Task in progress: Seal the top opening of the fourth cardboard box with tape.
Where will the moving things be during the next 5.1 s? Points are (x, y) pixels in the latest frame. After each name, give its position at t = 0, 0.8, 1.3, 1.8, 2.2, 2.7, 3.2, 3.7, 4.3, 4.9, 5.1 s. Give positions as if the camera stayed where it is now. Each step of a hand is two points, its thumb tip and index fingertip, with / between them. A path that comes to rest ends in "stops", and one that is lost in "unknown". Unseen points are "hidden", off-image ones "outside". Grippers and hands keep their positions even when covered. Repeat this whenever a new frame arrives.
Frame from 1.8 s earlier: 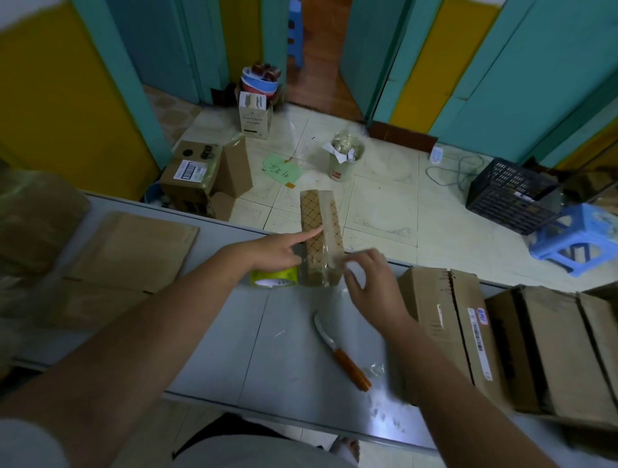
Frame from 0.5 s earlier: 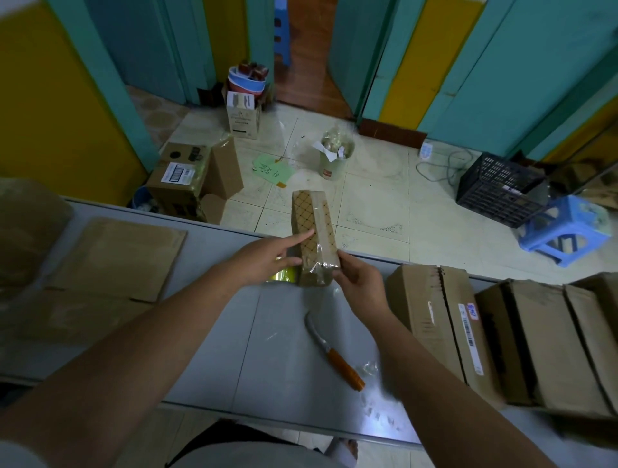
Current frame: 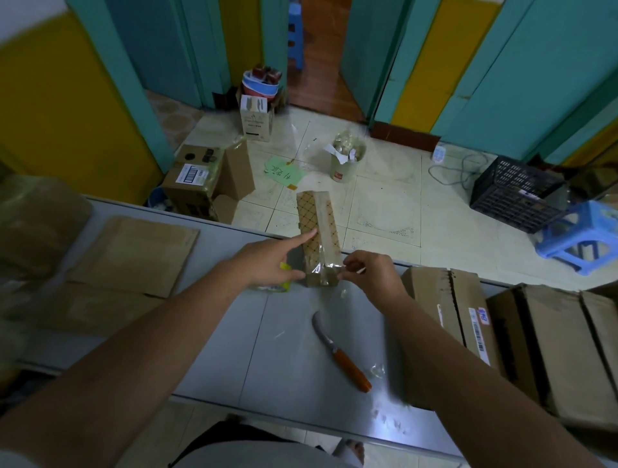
small lattice-patterned cardboard box: (320, 237) (319, 237) (322, 238) (307, 232) (319, 262) (310, 266) (305, 263) (309, 263) (308, 281) stops
yellow-green tape roll: (278, 278) (296, 270) (292, 274) (296, 278) (244, 281) (255, 312) (264, 307) (263, 292) (296, 287) (300, 291) (303, 302)
left hand: (306, 275)/(316, 225) (321, 268)/(315, 227) (317, 267)/(322, 231) (323, 287)/(319, 227) (270, 273)/(259, 240) (283, 321)/(286, 266) (287, 326)/(292, 262) (282, 314)/(281, 242) (308, 307)/(316, 236) (314, 308)/(319, 238) (317, 310)/(318, 251)
right hand: (339, 278)/(344, 266) (332, 271)/(334, 253) (345, 270)/(339, 252) (308, 264)/(334, 244) (352, 258)/(331, 229) (337, 248)/(307, 208) (305, 279)/(306, 256) (323, 291)/(329, 257) (306, 286)/(297, 281) (315, 293)/(308, 292) (329, 295)/(325, 298)

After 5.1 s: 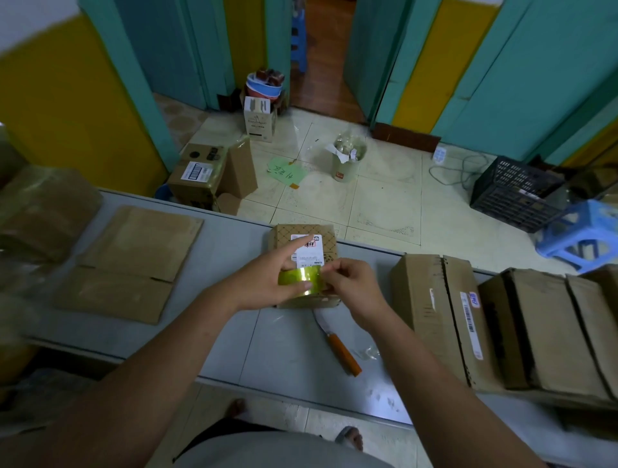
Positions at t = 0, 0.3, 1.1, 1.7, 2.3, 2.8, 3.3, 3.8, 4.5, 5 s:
small lattice-patterned cardboard box: (305, 264) (305, 264) (305, 264) (293, 257) (248, 253) (252, 254) (258, 255) (251, 255) (264, 241) (263, 245)
yellow-green tape roll: (300, 281) (305, 284) (299, 274) (251, 285) (188, 284) (188, 274) (190, 272) (191, 276) (238, 297) (237, 293)
left hand: (313, 287)/(314, 232) (318, 285)/(317, 245) (325, 280)/(286, 272) (294, 280)/(263, 280) (229, 283)/(202, 281) (222, 280)/(203, 272) (223, 282)/(206, 272) (221, 281)/(215, 270) (270, 282)/(261, 274) (264, 285)/(257, 259)
right hand: (325, 275)/(321, 277) (328, 275)/(327, 281) (363, 277)/(362, 280) (339, 275)/(334, 278) (287, 268)/(284, 270) (282, 285)/(282, 286) (281, 292)/(282, 294) (256, 288)/(258, 295) (270, 265)/(295, 275) (268, 269)/(288, 280)

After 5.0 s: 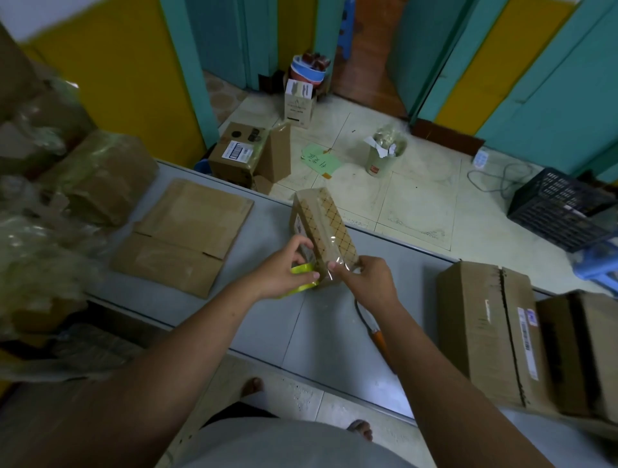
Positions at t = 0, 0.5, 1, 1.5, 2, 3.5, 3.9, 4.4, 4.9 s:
small lattice-patterned cardboard box: (323, 234) (330, 236) stops
yellow-green tape roll: (299, 280) (308, 271) (297, 278) (292, 275) (290, 276) (251, 267) stops
curved knife with orange handle: (377, 336) (380, 337) (388, 310) (342, 295) (332, 317) (346, 347) stops
left hand: (320, 275)/(315, 248) (323, 271)/(332, 230) (315, 272)/(335, 232) (316, 278)/(342, 231) (321, 280)/(343, 229) (322, 267)/(327, 245) (330, 271)/(326, 249) (322, 269)/(318, 253) (316, 268)/(310, 264)
right hand: (330, 260)/(342, 272) (362, 348)/(392, 325) (385, 331)/(387, 331) (343, 316)/(342, 316) (338, 321)/(348, 333) (362, 270)/(353, 247) (342, 272)/(343, 254) (349, 273)/(356, 261) (349, 274)/(351, 271)

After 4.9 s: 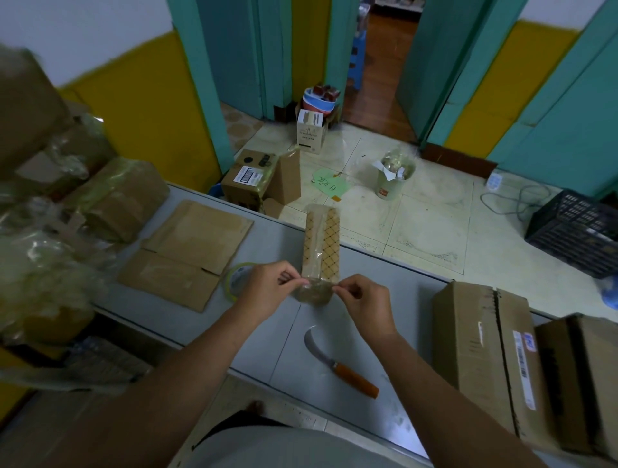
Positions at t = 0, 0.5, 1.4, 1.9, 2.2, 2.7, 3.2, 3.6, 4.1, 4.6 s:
small lattice-patterned cardboard box: (320, 254) (329, 262) (328, 260) (337, 260) (338, 255) (347, 247) (397, 293) (451, 329) (501, 342) (523, 353)
left hand: (304, 285)/(298, 281) (300, 276)/(300, 261) (306, 280)/(300, 268) (322, 261)/(319, 264) (335, 250)/(326, 240) (330, 242)/(332, 241) (408, 287)/(388, 262) (462, 348)/(441, 295) (478, 351)/(461, 303) (513, 371)/(490, 332)
right hand: (336, 291)/(338, 288) (320, 314)/(329, 292) (330, 295)/(331, 278) (339, 269)/(355, 259) (336, 282)/(353, 258) (375, 272)/(370, 275) (388, 328)/(428, 298) (432, 364)/(482, 346) (551, 382)/(538, 367) (536, 385)/(574, 377)

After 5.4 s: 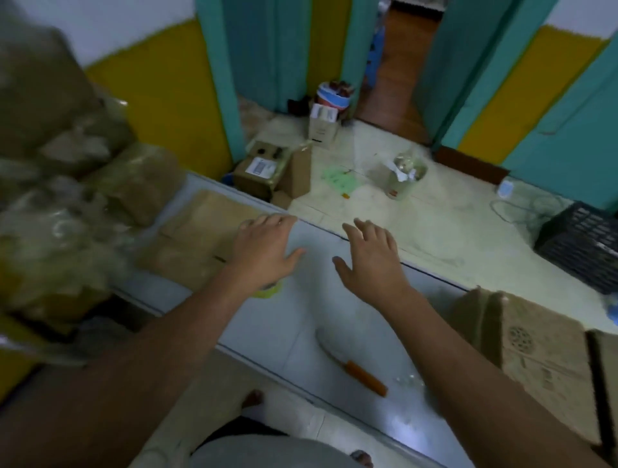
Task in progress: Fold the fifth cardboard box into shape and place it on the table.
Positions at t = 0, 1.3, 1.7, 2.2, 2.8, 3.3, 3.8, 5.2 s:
plain brown cardboard box with small white label: (198, 239) (229, 247) (228, 182) (356, 216) (374, 285) (373, 292) (371, 299) (371, 306)
left hand: (305, 245)/(294, 216) (159, 243)/(151, 220) (154, 208)/(125, 172) (289, 222)/(298, 200) (371, 300)/(354, 275) (346, 269)/(352, 260) (356, 286)/(351, 276) (359, 283)/(346, 275)
right hand: (335, 256)/(348, 224) (227, 240)/(236, 238) (243, 202)/(242, 193) (398, 253)/(388, 243) (407, 335)/(407, 330) (437, 301)/(443, 288) (430, 302)/(415, 307) (420, 296)/(429, 290)

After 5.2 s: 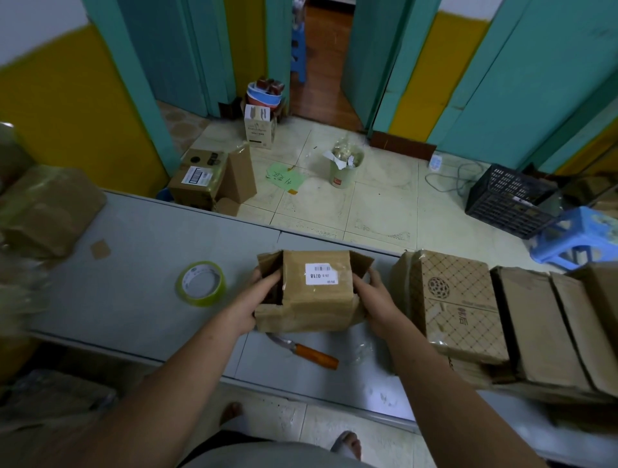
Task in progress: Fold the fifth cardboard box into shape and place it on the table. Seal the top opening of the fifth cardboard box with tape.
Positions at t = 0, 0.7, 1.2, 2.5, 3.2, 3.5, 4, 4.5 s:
yellow-green tape roll: (201, 284) (201, 284) (201, 284) (201, 284) (201, 284) (201, 284) (199, 285) (272, 261)
plain brown cardboard box with small white label: (314, 290) (317, 291) (309, 281) (324, 282) (324, 273) (324, 274) (319, 271) (318, 267)
left hand: (291, 269)/(282, 265) (284, 281)/(296, 285) (265, 253)/(295, 261) (305, 274)/(310, 262) (318, 276)/(309, 244) (302, 272)/(298, 246) (196, 312)/(199, 302) (268, 286)/(271, 279)
right hand: (343, 268)/(360, 262) (357, 284)/(344, 289) (350, 259)/(347, 248) (326, 287)/(369, 266) (336, 280)/(346, 266) (344, 278)/(361, 260) (313, 304)/(313, 291) (282, 274)/(290, 240)

